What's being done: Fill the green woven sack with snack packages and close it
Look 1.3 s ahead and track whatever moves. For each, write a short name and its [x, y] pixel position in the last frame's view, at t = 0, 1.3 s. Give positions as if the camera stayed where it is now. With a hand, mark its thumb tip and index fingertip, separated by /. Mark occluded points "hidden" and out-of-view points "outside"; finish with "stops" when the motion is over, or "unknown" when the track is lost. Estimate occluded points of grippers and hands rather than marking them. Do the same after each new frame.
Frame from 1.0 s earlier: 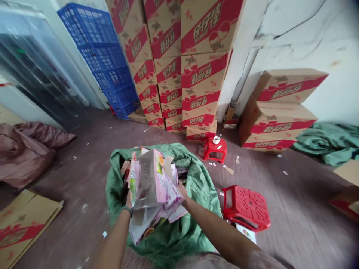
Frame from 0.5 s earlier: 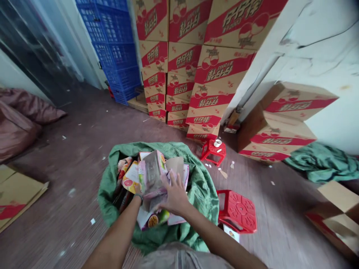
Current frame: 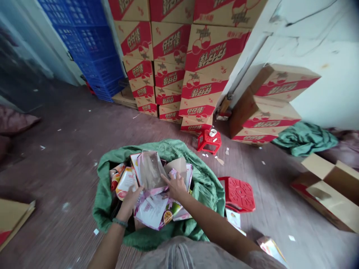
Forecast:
bunch of pink and purple snack packages: [159, 187] [168, 182]
right hand: [164, 199]/[162, 173] [173, 185]/[169, 177]

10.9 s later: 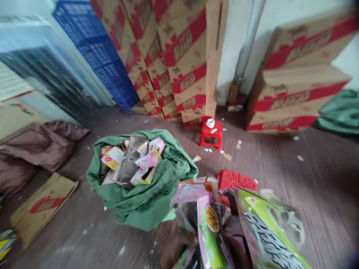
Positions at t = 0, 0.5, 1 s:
bunch of green and pink snack packages: hidden [118, 150] [131, 156]

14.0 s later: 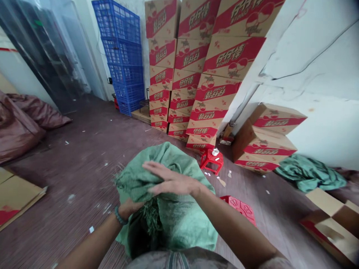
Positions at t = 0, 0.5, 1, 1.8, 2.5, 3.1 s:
green woven sack: [167, 202] [169, 197] [165, 196] [168, 192] [167, 190] [194, 169]
left hand: [158, 192]/[159, 186] [160, 164]/[170, 173] [156, 185]/[164, 167] [158, 199]/[166, 199] [155, 177]/[153, 160] [140, 144]/[143, 143]
right hand: [151, 184]/[146, 162] [171, 142]/[177, 147] [163, 202]/[163, 202] [155, 172]/[155, 185] [174, 165]/[170, 157] [218, 128]/[210, 128]

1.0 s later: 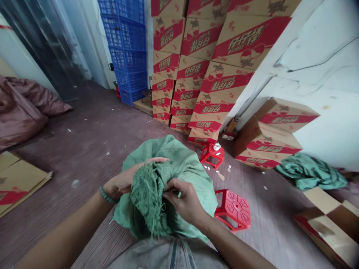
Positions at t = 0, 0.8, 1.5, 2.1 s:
green woven sack: [165, 191] [169, 185] [167, 184] [198, 164]
left hand: [157, 179]/[165, 161] [158, 193]/[166, 193] [156, 170]/[154, 153] [140, 135]/[144, 134]
right hand: [164, 195]/[163, 195] [156, 165]/[155, 178] [176, 159]/[171, 150] [226, 121]/[216, 122]

